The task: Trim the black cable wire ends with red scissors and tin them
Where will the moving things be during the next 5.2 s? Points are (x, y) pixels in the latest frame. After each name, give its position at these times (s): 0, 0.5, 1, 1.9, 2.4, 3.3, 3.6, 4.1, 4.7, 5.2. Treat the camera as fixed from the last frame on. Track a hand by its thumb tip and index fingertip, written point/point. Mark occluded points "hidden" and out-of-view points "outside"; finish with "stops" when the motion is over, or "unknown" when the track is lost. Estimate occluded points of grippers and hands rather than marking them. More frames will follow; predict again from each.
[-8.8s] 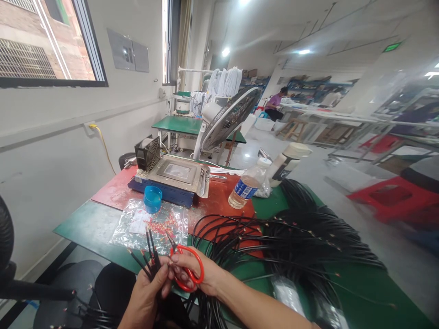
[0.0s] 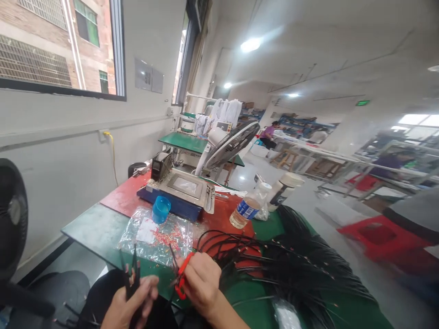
red-handled scissors: (180, 272) (166, 283) (176, 291) (178, 290) (178, 289) (176, 290) (213, 245) (169, 305) (299, 259) (208, 260)
bunch of black cables: hidden (129, 275) (135, 274) (134, 277) (134, 277) (134, 278) (136, 283) (138, 283) (134, 278) (137, 286)
right hand: (183, 267)/(178, 268) (166, 281)/(162, 275) (165, 285)/(165, 311) (168, 274)/(164, 308) (169, 273)/(163, 310) (170, 271)/(161, 310) (208, 235)/(199, 250) (162, 302)/(174, 314) (299, 255)/(302, 264) (199, 257)/(199, 262)

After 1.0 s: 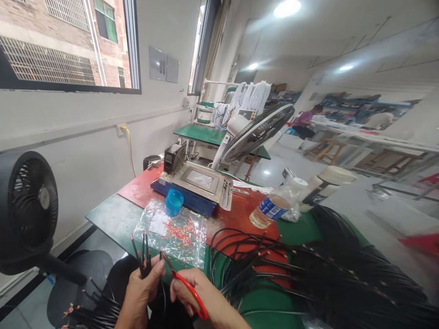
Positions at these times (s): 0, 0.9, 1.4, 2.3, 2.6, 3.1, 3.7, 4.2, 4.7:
red-handled scissors: (185, 287) (187, 286) (186, 286) (185, 286) (227, 245) (177, 299) (341, 272) (221, 260) (194, 265)
bunch of black cables: (145, 264) (144, 266) (144, 266) (145, 267) (146, 273) (148, 272) (145, 267) (147, 276) (149, 280)
left hand: (165, 259)/(163, 274) (165, 263)/(164, 258) (166, 262)/(165, 258) (165, 263)/(162, 258) (169, 269)/(167, 268) (168, 271)/(169, 270) (157, 260)/(158, 250) (164, 268)/(164, 274) (172, 277)/(173, 282)
right hand: (173, 280)/(173, 304) (176, 269)/(173, 302) (177, 269)/(172, 303) (179, 266)/(170, 303) (221, 234)/(212, 248) (171, 295)/(182, 309) (341, 268)/(345, 279) (210, 256)/(210, 261) (176, 266)/(180, 274)

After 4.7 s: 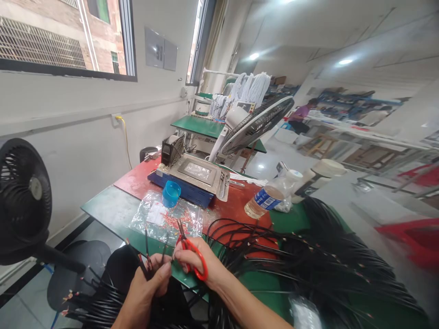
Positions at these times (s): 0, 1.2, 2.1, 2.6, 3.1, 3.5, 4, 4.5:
bunch of black cables: (147, 268) (154, 246) (165, 258) (159, 267) (159, 257) stops
left hand: (170, 264)/(171, 269) (171, 240)/(169, 244) (179, 257)/(181, 255) (177, 266)/(178, 268) (178, 251)/(178, 264) (175, 248)/(176, 263) (175, 251)/(177, 271) (176, 250)/(178, 268)
right hand: (174, 254)/(177, 261) (177, 260)/(194, 265) (181, 246)/(192, 265) (177, 258)/(191, 277) (182, 243)/(183, 266) (180, 252)/(182, 268) (183, 246)/(187, 267) (182, 243)/(185, 265)

